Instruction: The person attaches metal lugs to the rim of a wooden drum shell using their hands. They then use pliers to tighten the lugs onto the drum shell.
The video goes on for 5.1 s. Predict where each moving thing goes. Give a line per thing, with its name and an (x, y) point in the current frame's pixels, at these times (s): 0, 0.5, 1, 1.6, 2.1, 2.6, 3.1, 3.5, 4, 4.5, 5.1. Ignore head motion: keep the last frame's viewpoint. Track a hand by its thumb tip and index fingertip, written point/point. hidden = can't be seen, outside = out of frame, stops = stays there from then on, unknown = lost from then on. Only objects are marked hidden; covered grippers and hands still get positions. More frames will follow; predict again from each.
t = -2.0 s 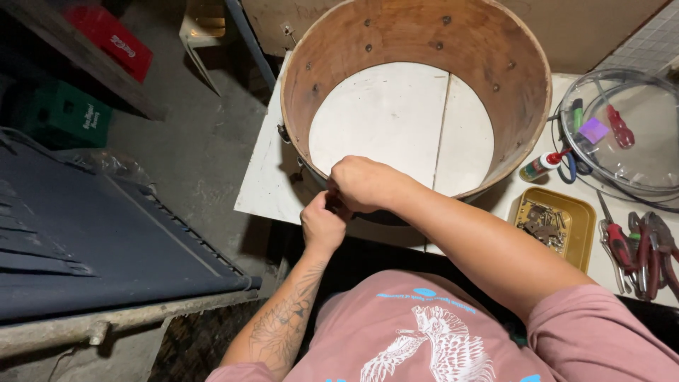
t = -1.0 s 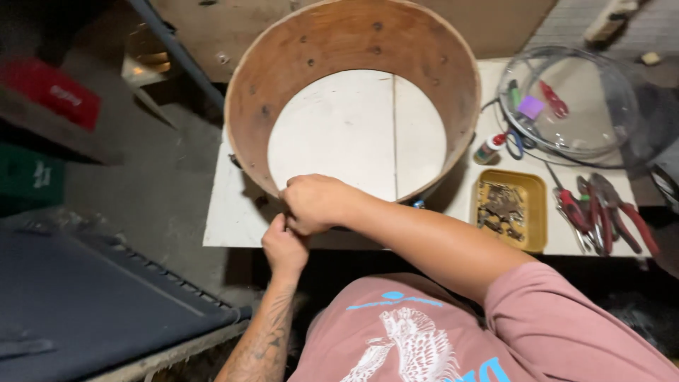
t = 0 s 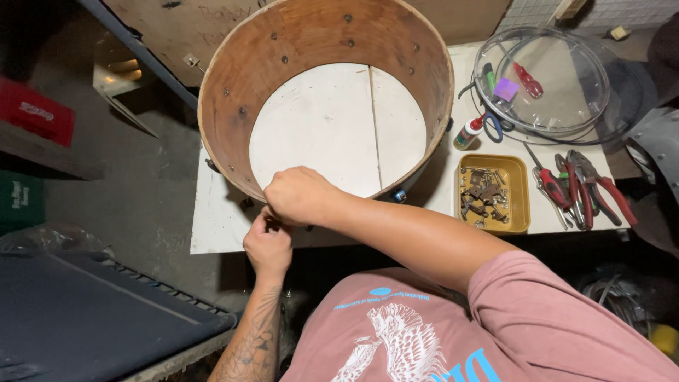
wooden drum shell: (326, 104) (326, 104) (326, 104) (326, 104) (326, 104) (326, 104) (326, 104) (326, 104) (331, 105) (318, 114) (318, 116)
metal tension rod with claw: (272, 222) (271, 223) (271, 225) (274, 225) (273, 225) (277, 217) (459, 220) hidden hidden hidden hidden
left hand: (275, 227)/(279, 224) (277, 231)/(279, 220) (285, 221)/(282, 220) (284, 221)/(283, 219) (281, 223)/(282, 220) (292, 218)/(287, 211) (407, 225)/(401, 210) (297, 193)/(289, 177) (285, 214)/(281, 204) (348, 217)/(334, 215) (373, 209)/(361, 206)
right hand: (275, 209)/(285, 206) (276, 215)/(282, 212) (274, 211)/(285, 212) (274, 213)/(282, 212) (282, 213)/(282, 214) (277, 209)/(272, 203) (462, 203)/(458, 203) (512, 182)/(526, 183) (397, 180)/(437, 167) (433, 122)/(447, 112) (445, 146)/(458, 131)

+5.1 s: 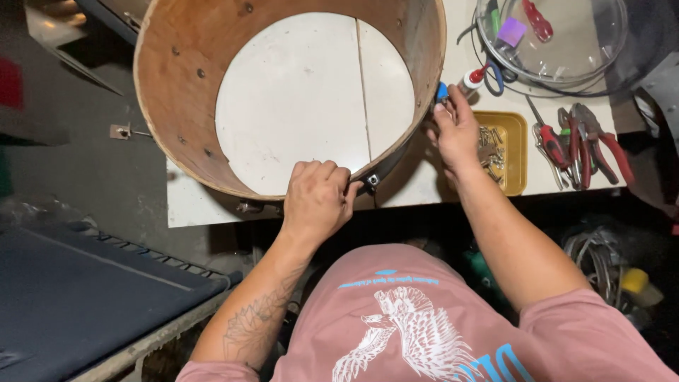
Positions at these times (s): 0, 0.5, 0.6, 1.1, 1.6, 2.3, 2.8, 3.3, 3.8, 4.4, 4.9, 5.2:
wooden drum shell: (290, 72) (295, 71) (295, 73) (282, 74) (272, 75) (290, 72) (307, 69) (299, 73) (303, 73) (303, 75) (301, 70) (292, 69)
left hand: (359, 184)/(345, 181) (373, 183)/(358, 187) (375, 189)/(362, 188) (371, 186)/(360, 185) (364, 181)/(355, 185) (378, 192)/(383, 180) (308, 214)/(298, 186) (317, 198)/(310, 196) (356, 158)/(356, 152) (296, 198)/(294, 177) (301, 198)/(294, 186) (321, 193)/(310, 185)
right hand: (441, 105)/(456, 86) (448, 83)/(453, 71) (452, 82)/(454, 75) (461, 85)/(458, 80) (454, 90)/(460, 74) (402, 187)/(404, 175) (404, 184)/(417, 163) (413, 145)/(431, 116) (435, 127)/(445, 110) (350, 197)/(363, 189) (354, 201)/(370, 187) (364, 191)/(387, 173)

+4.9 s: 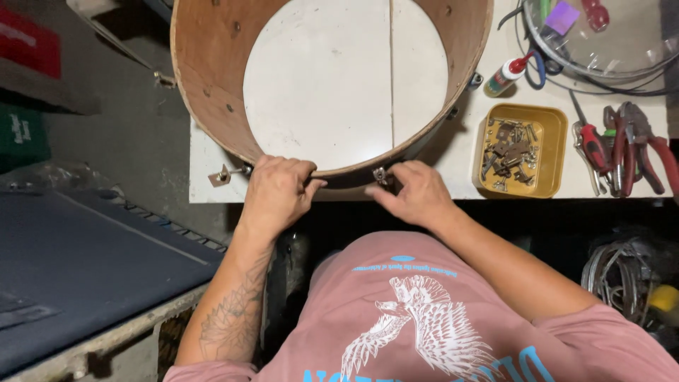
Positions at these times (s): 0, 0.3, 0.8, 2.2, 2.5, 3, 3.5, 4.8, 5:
wooden drum shell: (331, 51) (321, 50) (300, 39) (300, 31) (294, 30) stops
metal tension rod with claw: (223, 176) (223, 176) (223, 176) (326, 170) (323, 171) (325, 173) (329, 175) (328, 177) (327, 181)
left hand: (321, 185)/(315, 173) (342, 182)/(331, 173) (406, 133)/(395, 134) (337, 166)/(324, 175) (337, 174)/(330, 167) (337, 173)/(324, 175) (337, 172)/(325, 172) (334, 177)/(338, 153) (337, 172)/(336, 148)
right hand: (374, 192)/(392, 179) (385, 183)/(411, 165) (397, 174)/(426, 128) (346, 176)/(343, 171) stops

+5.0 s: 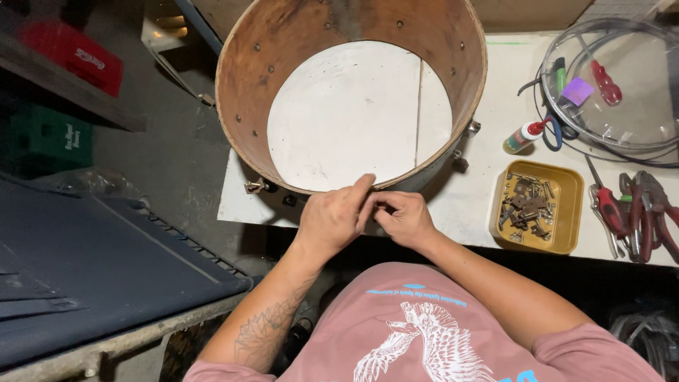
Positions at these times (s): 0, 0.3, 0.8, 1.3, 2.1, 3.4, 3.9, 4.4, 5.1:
wooden drum shell: (351, 83) (351, 83) (351, 83) (351, 83) (351, 83) (357, 100) (371, 98) stops
metal tension rod with claw: (372, 206) (371, 205) (363, 202) (365, 203) (438, 196) hidden hidden hidden hidden
metal tension rod with claw: (254, 186) (254, 186) (254, 186) (254, 186) (254, 186) (254, 186) (254, 186) (373, 214) (375, 213)
left hand: (370, 203)/(372, 182) (367, 207)/(370, 193) (373, 203)/(349, 205) (370, 206)/(368, 185) (410, 206)/(413, 184) (384, 208)/(380, 206) (382, 166)/(378, 157) (372, 218)/(366, 211) (373, 218)/(364, 214)
right hand: (373, 208)/(369, 204) (371, 208)/(369, 201) (372, 208)/(370, 204) (368, 206)/(366, 203) (441, 213)/(439, 212) (450, 195)/(480, 150) (468, 188)/(490, 173) (375, 219)/(372, 207) (372, 216)/(368, 206)

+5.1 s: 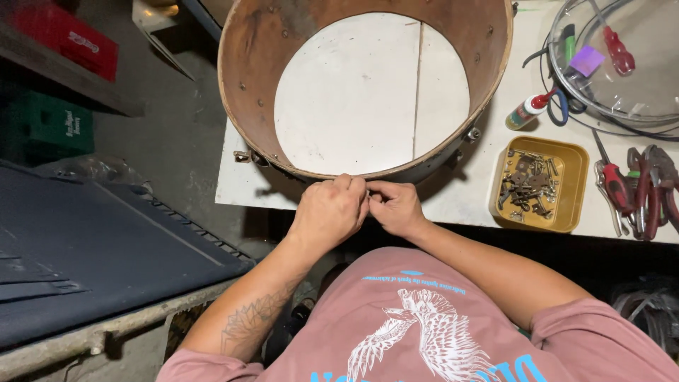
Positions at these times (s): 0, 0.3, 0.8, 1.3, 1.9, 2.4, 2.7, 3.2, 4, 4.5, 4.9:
metal tension rod with claw: (368, 193) (368, 195) (373, 196) (367, 196) (366, 195) (367, 189) (365, 192) (352, 194) (360, 198) (364, 196) (367, 195)
left hand: (364, 198)/(355, 194) (365, 198)/(354, 196) (369, 196)/(350, 204) (358, 199)/(353, 194) (357, 201)/(349, 194) (360, 195)/(352, 192) (360, 201)/(356, 193) (354, 207)/(347, 205) (369, 202)/(354, 197) (396, 194)/(393, 190) (436, 209)/(435, 207)
right hand: (366, 196)/(362, 186) (369, 199)/(362, 190) (370, 198)/(364, 190) (365, 198)/(359, 188) (366, 197)/(362, 190) (375, 194)/(375, 184) (368, 195)/(363, 185) (360, 199)/(351, 189) (367, 205)/(363, 188) (551, 198)/(557, 192) (615, 194)/(637, 185)

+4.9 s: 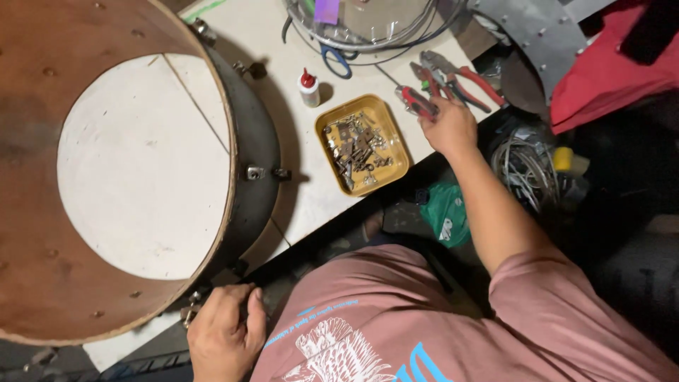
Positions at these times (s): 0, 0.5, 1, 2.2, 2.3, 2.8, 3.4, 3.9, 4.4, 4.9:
red-handled slip-joint pliers: (446, 81) (446, 81) (446, 81) (446, 81) (442, 77) (465, 65) (333, 158) (333, 168) (328, 158) (292, 249)
small steel wrench: hidden hidden hidden hidden hidden hidden (320, 252) (288, 274) (268, 305) hidden
left hand: (254, 292)/(253, 288) (257, 280)/(257, 279) (268, 281)/(267, 281) (274, 292)/(272, 287) (277, 290)/(275, 285) (267, 300)/(267, 296) (307, 280)/(303, 269) (279, 293)/(270, 285) (269, 331)/(263, 330) (201, 379)/(194, 372)
right hand: (419, 120)/(429, 101) (418, 119)/(428, 104) (356, 164)/(347, 159) (428, 101)/(433, 96) (428, 99)/(447, 82) (462, 96)/(454, 95) (334, 224)/(331, 237) (301, 223)/(312, 251) (290, 255)/(271, 249) (309, 278)/(287, 289)

